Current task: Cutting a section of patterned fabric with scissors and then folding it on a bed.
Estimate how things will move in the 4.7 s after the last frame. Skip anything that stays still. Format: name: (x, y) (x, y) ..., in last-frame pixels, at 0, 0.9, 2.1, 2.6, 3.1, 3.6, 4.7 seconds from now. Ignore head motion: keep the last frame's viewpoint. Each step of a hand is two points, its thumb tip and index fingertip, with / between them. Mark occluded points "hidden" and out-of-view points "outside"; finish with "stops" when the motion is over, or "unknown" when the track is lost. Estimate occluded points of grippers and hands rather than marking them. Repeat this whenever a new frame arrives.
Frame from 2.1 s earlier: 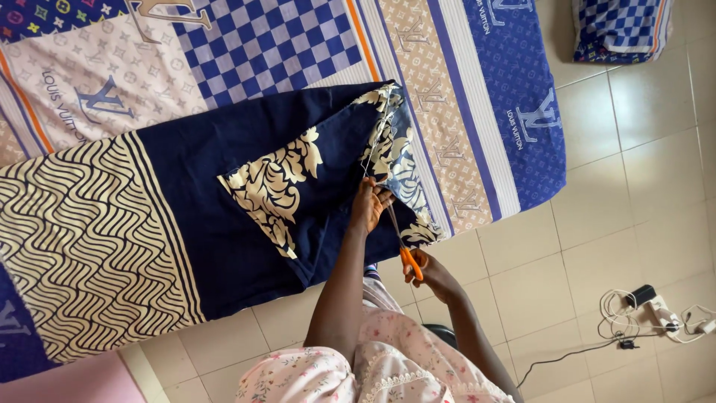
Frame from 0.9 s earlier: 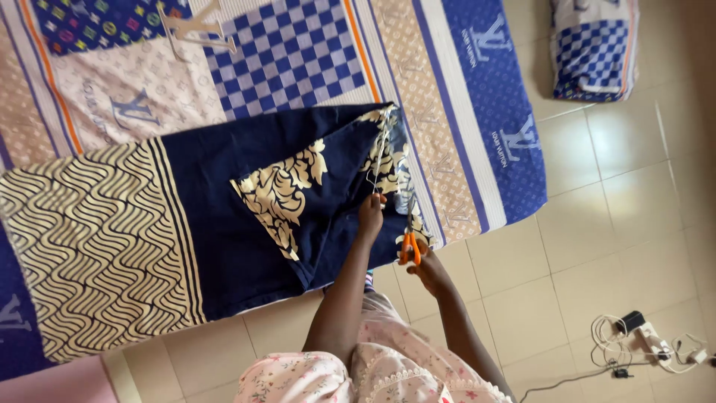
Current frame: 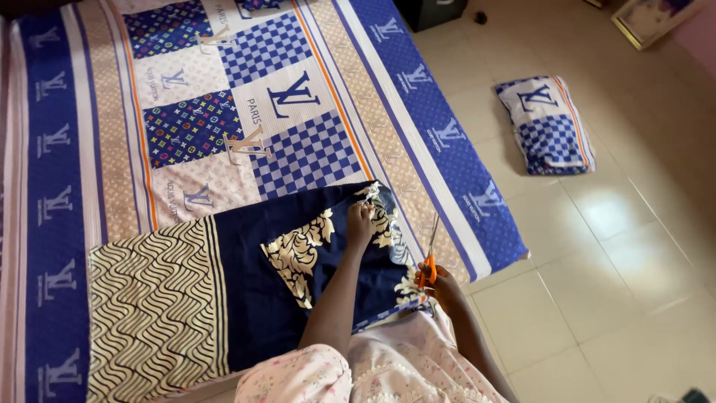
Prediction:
orange-handled scissors: (431, 256) (423, 180) (440, 208) (429, 219) (426, 222) (431, 216) (423, 208)
navy and cream patterned fabric: (244, 285) (256, 246) (248, 254) (254, 250) (251, 240) (245, 237) (251, 234)
thin frayed fabric strip: hidden (412, 200) (421, 225) (415, 222) (391, 203) (402, 200) (392, 198)
left hand: (366, 203)/(370, 206) (422, 207)/(420, 211) (391, 205)/(395, 204) (387, 211)/(389, 214) (377, 205)/(370, 203) (385, 172)/(384, 166) (405, 209)/(399, 210)
right hand: (424, 263)/(419, 266) (419, 189)/(413, 195) (439, 219)/(443, 217) (434, 223)/(435, 224) (431, 224)/(437, 230) (436, 222)/(438, 228) (429, 210)/(433, 220)

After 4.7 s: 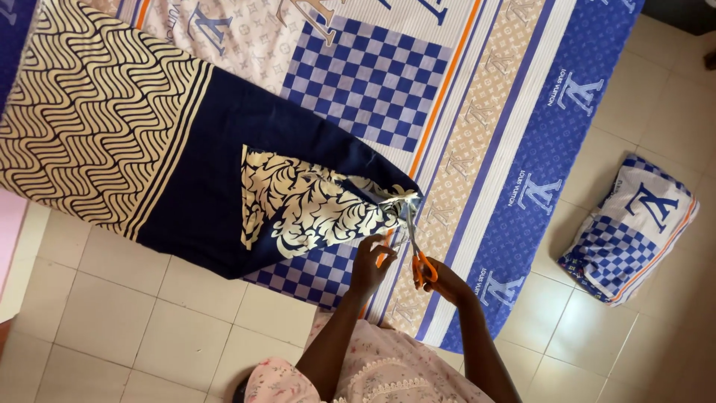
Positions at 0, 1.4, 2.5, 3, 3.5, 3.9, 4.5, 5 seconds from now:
orange-handled scissors: (417, 252) (400, 246) (392, 256) (390, 262) (411, 239) (449, 231) (424, 282) (424, 266)
navy and cream patterned fabric: (213, 168) (219, 173) (224, 164) (217, 169) (218, 168) (225, 162) (226, 169) (224, 159)
thin frayed fabric strip: (392, 229) (372, 242) (369, 246) (367, 246) (380, 247) (385, 245) (393, 244) (384, 244)
left hand: (394, 253)/(389, 249) (368, 244)/(373, 248) (371, 248)/(372, 250) (371, 252)/(371, 253) (383, 258)/(378, 249) (424, 219)/(408, 206) (389, 239)/(393, 244) (380, 230)/(384, 232)
right hand: (420, 261)/(416, 271) (402, 254)/(410, 259) (396, 268)/(398, 269) (392, 275)/(394, 271) (406, 249)/(409, 248) (437, 245)/(444, 243) (424, 292)/(422, 293) (417, 281)/(424, 283)

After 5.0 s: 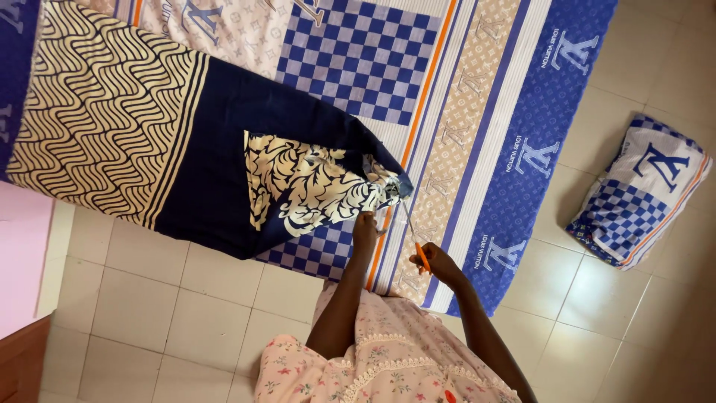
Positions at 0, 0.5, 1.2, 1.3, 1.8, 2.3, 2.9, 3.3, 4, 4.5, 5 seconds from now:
orange-handled scissors: (416, 243) (406, 254) (377, 251) (375, 249) (379, 246) (395, 234) (439, 217) (432, 220) (438, 221) (441, 221) (440, 227)
navy and cream patterned fabric: (213, 157) (226, 162) (219, 162) (221, 160) (226, 161) (219, 161) (219, 156) (223, 157) stops
thin frayed fabric strip: (377, 226) (355, 209) (360, 234) (358, 234) (356, 234) (358, 236) (385, 223) (402, 214) (408, 213) stops
left hand: (372, 213)/(376, 215) (353, 205)/(352, 206) (357, 226)/(352, 226) (355, 227)/(353, 227) (355, 228)/(352, 231) (353, 232)/(351, 234) (411, 183)/(406, 174) (399, 221)/(405, 223) (405, 189)/(403, 191) (412, 182)/(398, 175) (405, 203)/(403, 203)
right hand: (409, 258)/(417, 260) (402, 267)/(411, 266) (377, 259)/(382, 265) (374, 256)/(379, 261) (375, 255)/(384, 257) (389, 244)/(394, 243) (426, 228)/(436, 230) (419, 232)/(428, 234) (424, 230)/(434, 231) (429, 232)/(437, 234) (431, 236)/(437, 238)

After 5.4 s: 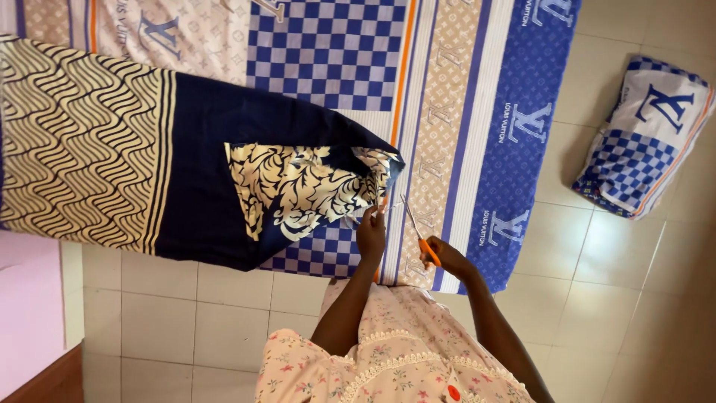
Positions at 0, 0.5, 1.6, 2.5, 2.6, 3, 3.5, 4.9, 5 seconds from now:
orange-handled scissors: (421, 238) (405, 240) (400, 232) (425, 245) (410, 245) (390, 218) (380, 209) (437, 198) (445, 206)
navy and cream patterned fabric: (199, 168) (200, 165) (197, 167) (208, 147) (209, 146) (201, 139) (199, 137) (167, 151) (167, 151)
thin frayed fabric strip: (381, 208) (385, 217) (383, 216) (375, 204) (376, 203) (370, 201) (373, 205) (395, 224) (396, 228)
left hand: (383, 210)/(381, 210) (379, 215)/(378, 217) (381, 218)/(382, 219) (371, 204)/(376, 204) (370, 202)/(376, 202) (371, 206)/(376, 205) (375, 211)/(381, 210) (398, 226)/(395, 222) (395, 229)/(393, 225)
right hand: (424, 245)/(422, 250) (404, 254)/(416, 245) (403, 247)/(417, 233) (420, 242)/(441, 255) (414, 244)/(420, 252) (394, 221)/(411, 231) (389, 216)/(407, 217) (428, 202)/(433, 204) (431, 209)/(445, 210)

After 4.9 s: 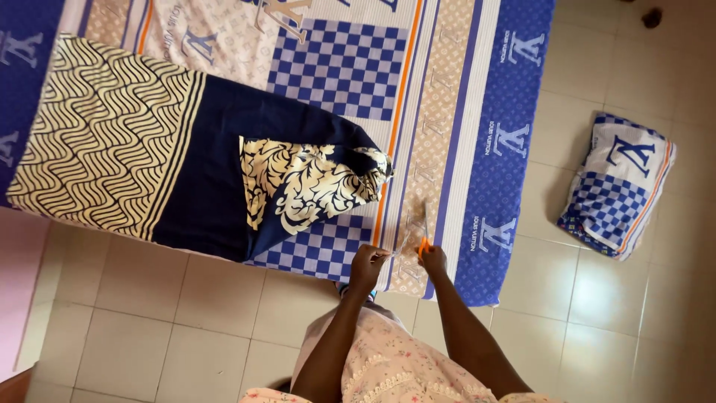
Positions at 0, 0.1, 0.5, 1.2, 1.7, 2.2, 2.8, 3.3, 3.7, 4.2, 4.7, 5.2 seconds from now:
orange-handled scissors: (425, 237) (432, 242) (423, 249) (441, 233) stops
thin frayed fabric strip: (386, 254) (387, 256) (390, 269) (466, 260) (494, 250) (504, 235) (509, 233) (518, 237) (547, 245) (595, 267) hidden hidden
left hand: (389, 255)/(386, 252) (386, 258)/(384, 254) (391, 272)/(389, 267) (464, 245)/(471, 236) (492, 243)/(488, 252) (505, 223)/(508, 224) (507, 236)/(516, 232) (516, 227)/(517, 228) (544, 242)/(548, 243) (529, 238)/(531, 238) (506, 253)/(505, 251) (406, 261)/(409, 258)
right hand: (419, 247)/(424, 250) (422, 253)/(435, 255) (415, 268)/(420, 263) (479, 258)/(473, 250) (493, 262)/(504, 252) (517, 240)/(513, 236) (517, 240)/(518, 236) (526, 244)/(531, 238) (546, 253)/(552, 245) (590, 280)/(625, 278) (501, 249)/(502, 241) (425, 263)/(420, 255)

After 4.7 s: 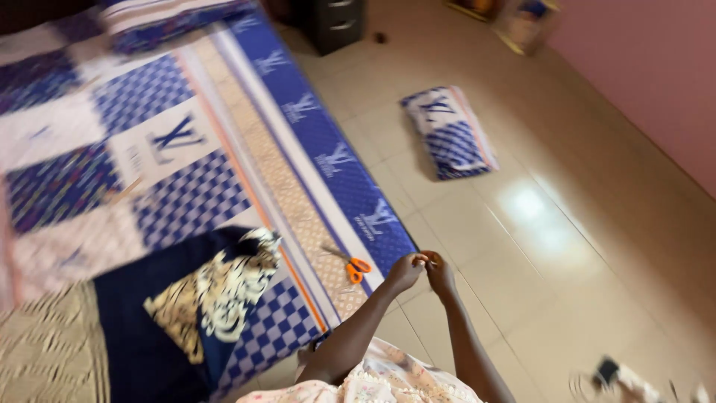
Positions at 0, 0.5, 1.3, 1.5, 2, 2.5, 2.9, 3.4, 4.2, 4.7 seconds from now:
navy and cream patterned fabric: (125, 336) (125, 336) (125, 336) (127, 359) (120, 353) (154, 348) (160, 357) (158, 344) (148, 327) (162, 336)
left hand: (424, 261)/(425, 259) (361, 318)/(365, 314) (270, 352)/(272, 348) (267, 331)/(256, 329) (278, 328)/(275, 322) (327, 359)/(333, 352) (329, 371)/(336, 366) (270, 264)/(272, 261) (252, 223)/(249, 215) (268, 273)/(266, 267)
right hand: (426, 258)/(424, 252) (374, 309)/(369, 306) (280, 345)/(283, 341) (256, 307)/(259, 309) (279, 279)/(277, 277) (363, 314)/(361, 315) (368, 322)/(367, 328) (332, 264)/(341, 257) (285, 205)/(283, 194) (337, 282)/(340, 279)

